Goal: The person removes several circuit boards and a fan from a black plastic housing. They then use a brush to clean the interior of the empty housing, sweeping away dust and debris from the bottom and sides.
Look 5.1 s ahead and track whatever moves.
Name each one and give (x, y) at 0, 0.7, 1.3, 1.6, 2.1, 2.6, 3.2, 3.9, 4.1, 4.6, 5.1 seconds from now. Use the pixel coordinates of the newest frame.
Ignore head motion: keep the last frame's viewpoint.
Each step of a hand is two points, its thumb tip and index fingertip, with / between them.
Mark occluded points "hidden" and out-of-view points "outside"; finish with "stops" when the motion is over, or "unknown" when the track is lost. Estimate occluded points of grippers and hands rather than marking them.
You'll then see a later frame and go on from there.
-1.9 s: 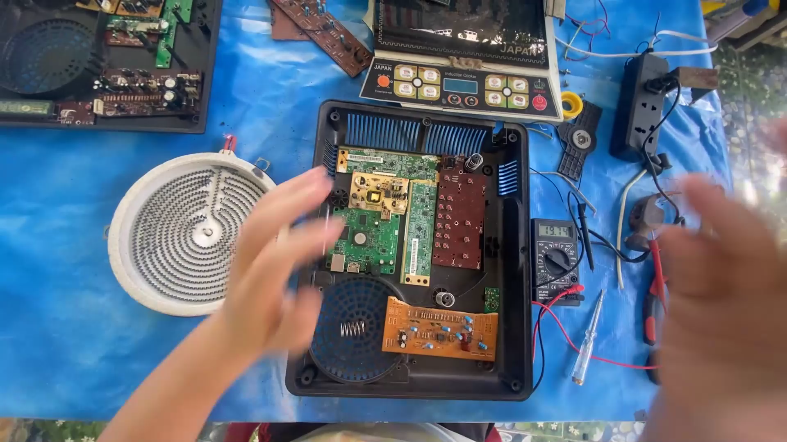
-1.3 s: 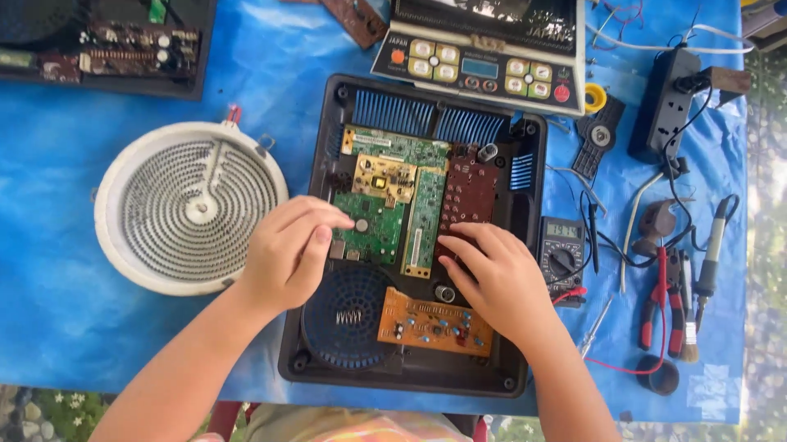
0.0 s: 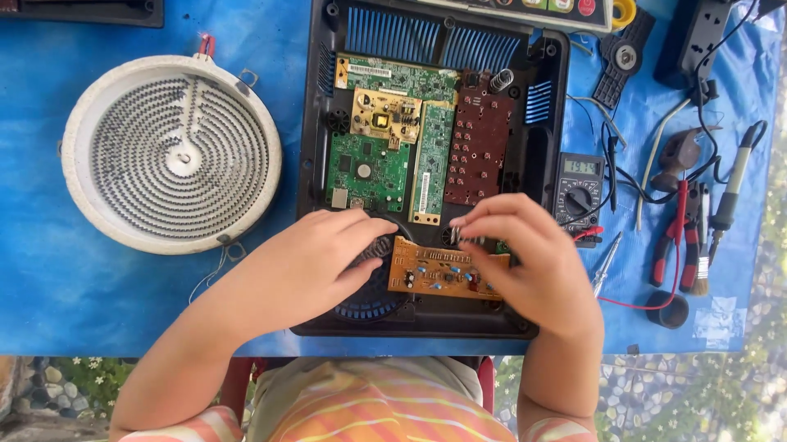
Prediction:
metal coil spring: (373, 249) (367, 280) (355, 304) (355, 304) (342, 309) (338, 306) (520, 289) (712, 271) (715, 275) (733, 268) hidden
metal coil spring: (461, 233) (415, 272) (380, 301) (380, 301) hidden hidden hidden (678, 275) (682, 279) (691, 271) hidden
metal coil spring: (502, 80) (502, 80) (508, 74) (456, 192) hidden hidden (457, 280) (677, 285) (681, 286) (692, 278) (725, 146)
left hand: (378, 264)/(395, 230) (354, 291)/(348, 273) (382, 285)/(353, 269) (369, 247)/(346, 262) (363, 234)/(345, 243) (359, 234)/(347, 241) (362, 232)/(349, 239) (357, 229)/(345, 237) (358, 229)/(344, 237) stops
right hand: (466, 242)/(463, 233) (463, 220)/(457, 199) (506, 81)/(517, 73) (464, 207)/(455, 188) (372, 308)/(362, 307) (374, 302)/(342, 288) (467, 283)/(461, 262) (695, 280)/(700, 266) (714, 286)/(705, 271) (685, 272)/(705, 263) (759, 172)/outside

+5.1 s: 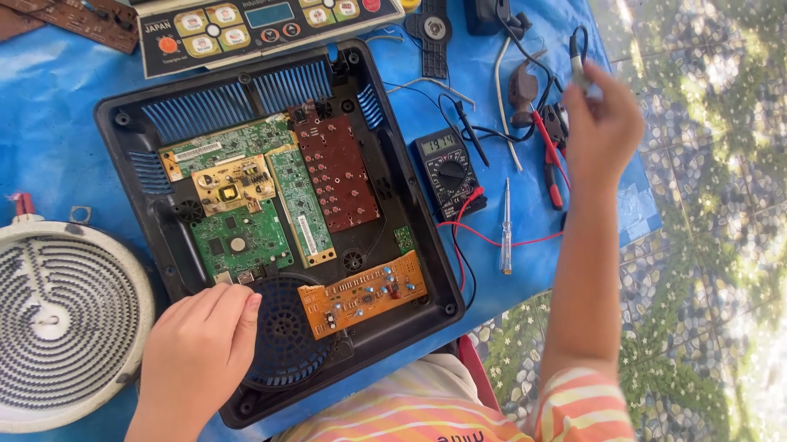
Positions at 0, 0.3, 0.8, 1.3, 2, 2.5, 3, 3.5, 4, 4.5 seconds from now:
metal coil spring: (547, 70) (535, 1) (523, 18) (539, 13) (568, 3) (473, 103) hidden hidden hidden hidden
black plastic spacer tubes: (518, 26) (518, 26) (517, 26) (527, 12) (575, 32) (466, 135) (402, 74) (63, 134) (48, 147) outside
left hand: (254, 300)/(245, 318) (255, 298)/(247, 314) (257, 296)/(249, 310) (260, 295)/(251, 305) (248, 287)/(245, 299) (251, 294)/(247, 290) (256, 303)/(248, 317) (242, 315)/(243, 319) (239, 316)/(228, 334) (239, 314)/(228, 336)
right hand: (572, 86)/(585, 61) (530, 6)/outside (502, 38)/(507, 10) (519, 19)/(518, 14) (545, 41)/(548, 24) (450, 134)/(449, 124) (396, 80)/(390, 69) (114, 132)/(83, 118) (103, 149)/(74, 141) (75, 148)/outside

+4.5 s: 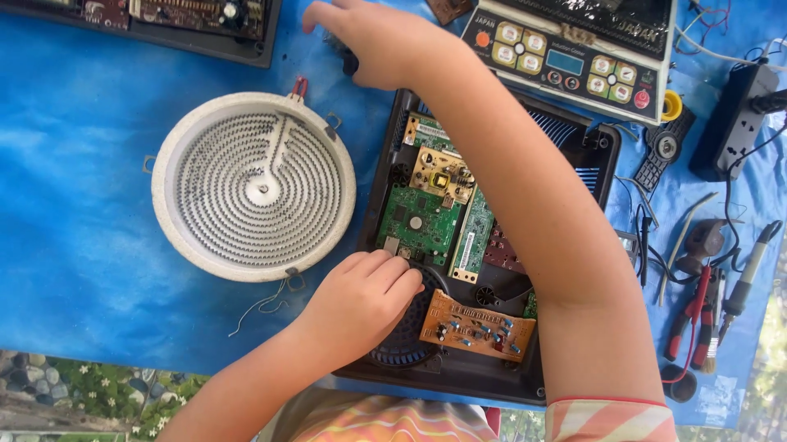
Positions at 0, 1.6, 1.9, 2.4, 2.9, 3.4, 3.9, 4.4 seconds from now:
metal coil spring: hidden (320, 37) (322, 48) (316, 70) (339, 129) (362, 171) (390, 191) (381, 193)
metal coil spring: hidden hidden hidden (324, 70) (341, 131) (365, 170) (410, 197) (414, 178)
left hand: (418, 283)/(400, 295) (395, 282)/(398, 294) (393, 282)/(398, 294) (399, 282)/(402, 293) (338, 178)/(308, 123) (375, 191)/(367, 149) (391, 208)/(389, 180) (372, 203)/(375, 171)
right hand: (362, 69)/(308, 28) (327, 43)/(306, 34) (324, 34)/(307, 38) (327, 81)/(304, 61) (351, 148)/(322, 113) (383, 186)/(377, 168) (418, 200)/(427, 186) (413, 198)/(428, 163)

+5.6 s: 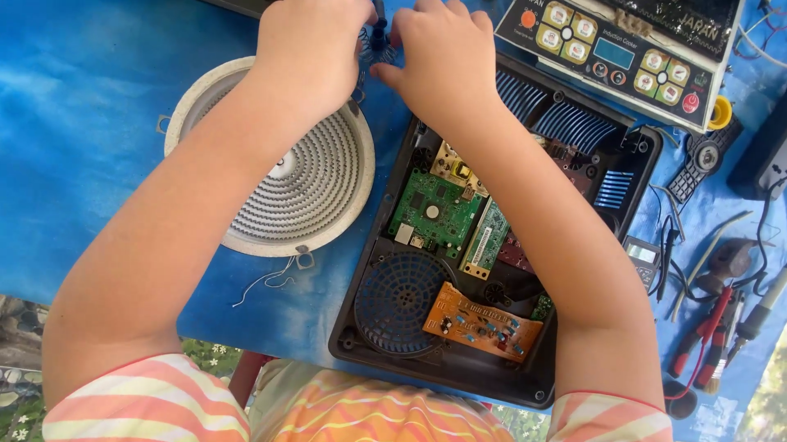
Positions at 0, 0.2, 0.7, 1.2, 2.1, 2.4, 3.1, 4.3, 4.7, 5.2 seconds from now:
orange circuit board: (483, 325) (483, 325) (483, 325) (483, 325) (492, 329) (490, 331) (423, 357) (404, 298) (406, 288) (402, 284)
maroon circuit board: (541, 206) (541, 206) (541, 206) (541, 206) (541, 206) (541, 206) (541, 206) (542, 259) (397, 311) (390, 310)
left hand: (345, 44)/(362, 27) (347, 63)/(361, 31) (343, 51)/(341, 64) (300, 147)/(305, 149) (401, 294)/(417, 281) (399, 294)/(417, 283) (437, 403)/(453, 322) (390, 290)/(428, 264) (391, 289)/(422, 277) (413, 304)/(417, 281)
right hand: (376, 71)/(405, 46) (377, 62)/(404, 45) (462, 130)/(478, 113) (566, 337)/(570, 325) (496, 351)/(519, 315) (495, 350)/(515, 332) (440, 419)/(465, 364) (582, 262)/(595, 233) (452, 298)/(461, 262) (510, 209)/(526, 177)

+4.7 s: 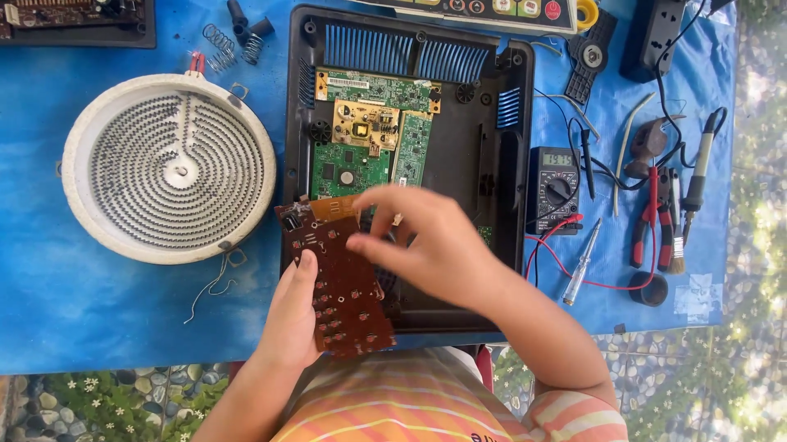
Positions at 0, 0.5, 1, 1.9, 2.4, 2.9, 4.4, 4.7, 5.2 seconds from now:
orange circuit board: (334, 252) (325, 248) (325, 247) (310, 241) (295, 240) (299, 238) (290, 229) stops
maroon circuit board: (338, 279) (328, 278) (327, 280) (313, 273) (310, 267) (314, 263) (303, 266) stops
narrow green circuit board: (412, 162) (408, 172) (417, 182) (332, 255) (309, 293) (313, 291) (315, 305) stops
square green circuit board: (350, 176) (350, 176) (350, 176) (350, 176) (350, 176) (352, 179) (317, 255) stops
small yellow circuit board: (365, 125) (365, 125) (365, 125) (365, 125) (365, 125) (365, 125) (365, 125) (365, 143) (361, 150)
left hand: (311, 253)/(352, 239) (337, 260)/(343, 242) (327, 259)/(357, 244) (304, 276)/(333, 232) (290, 255)/(310, 234) (298, 255)/(322, 233) (302, 259)/(301, 238) stops
right hand: (357, 237)/(356, 203) (411, 151)/(416, 117) (408, 167)/(427, 146) (369, 279)/(353, 261) (372, 204)/(367, 192) (372, 184)/(385, 139) (373, 152)/(367, 129) (382, 145)/(384, 135) (384, 163)/(387, 162)

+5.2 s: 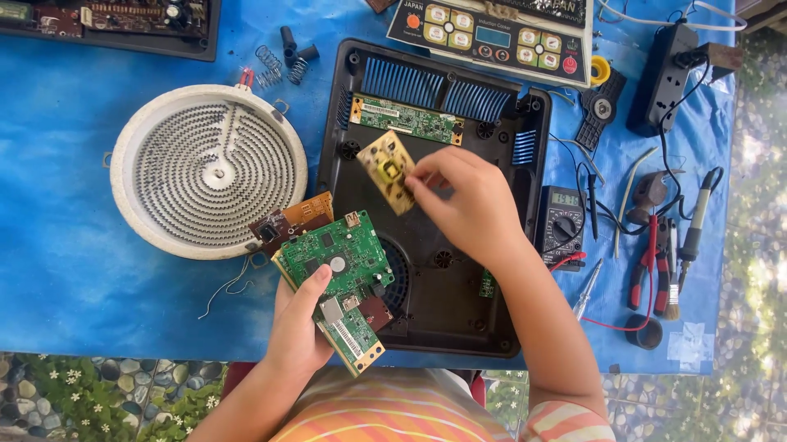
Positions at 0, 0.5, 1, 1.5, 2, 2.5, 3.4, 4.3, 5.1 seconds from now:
orange circuit board: (316, 236) (308, 235) (316, 234) (313, 234) (318, 233) (312, 237) (197, 250) (10, 199) (61, 144)
maroon circuit board: (322, 275) (315, 276) (322, 272) (321, 272) (304, 260) (293, 252) hidden (62, 264) (73, 202)
narrow green circuit board: (332, 313) (329, 314) (332, 313) (331, 313) (337, 312) (330, 322) (240, 350) hidden (94, 234)
square green circuit board: (337, 263) (328, 262) (336, 263) (336, 262) (337, 267) (340, 269) (245, 277) (67, 233) (110, 173)
small yellow circuit board: (391, 172) (334, 271) (339, 269) (338, 268) (337, 266) (322, 271) (242, 297) (53, 248) (107, 180)
narrow green circuit board: (407, 120) (407, 120) (406, 120) (412, 133) (366, 266) (351, 284) (209, 318) (31, 264) (80, 182)
left hand: (325, 267)/(321, 244) (322, 273)/(315, 243) (324, 270)/(317, 244) (323, 270)/(318, 239) (320, 267)/(327, 240) (323, 256)/(318, 231) (199, 287)/(212, 234) (12, 265)/(12, 227) (62, 189)/(56, 186)
right hand: (412, 186)/(415, 185) (361, 262)/(365, 259) (413, 148)/(416, 121) (426, 149)/(423, 141) (378, 272)/(358, 268) (378, 284)/(353, 293) (379, 259)/(350, 248) (380, 249)/(357, 229) (375, 248)/(351, 227)

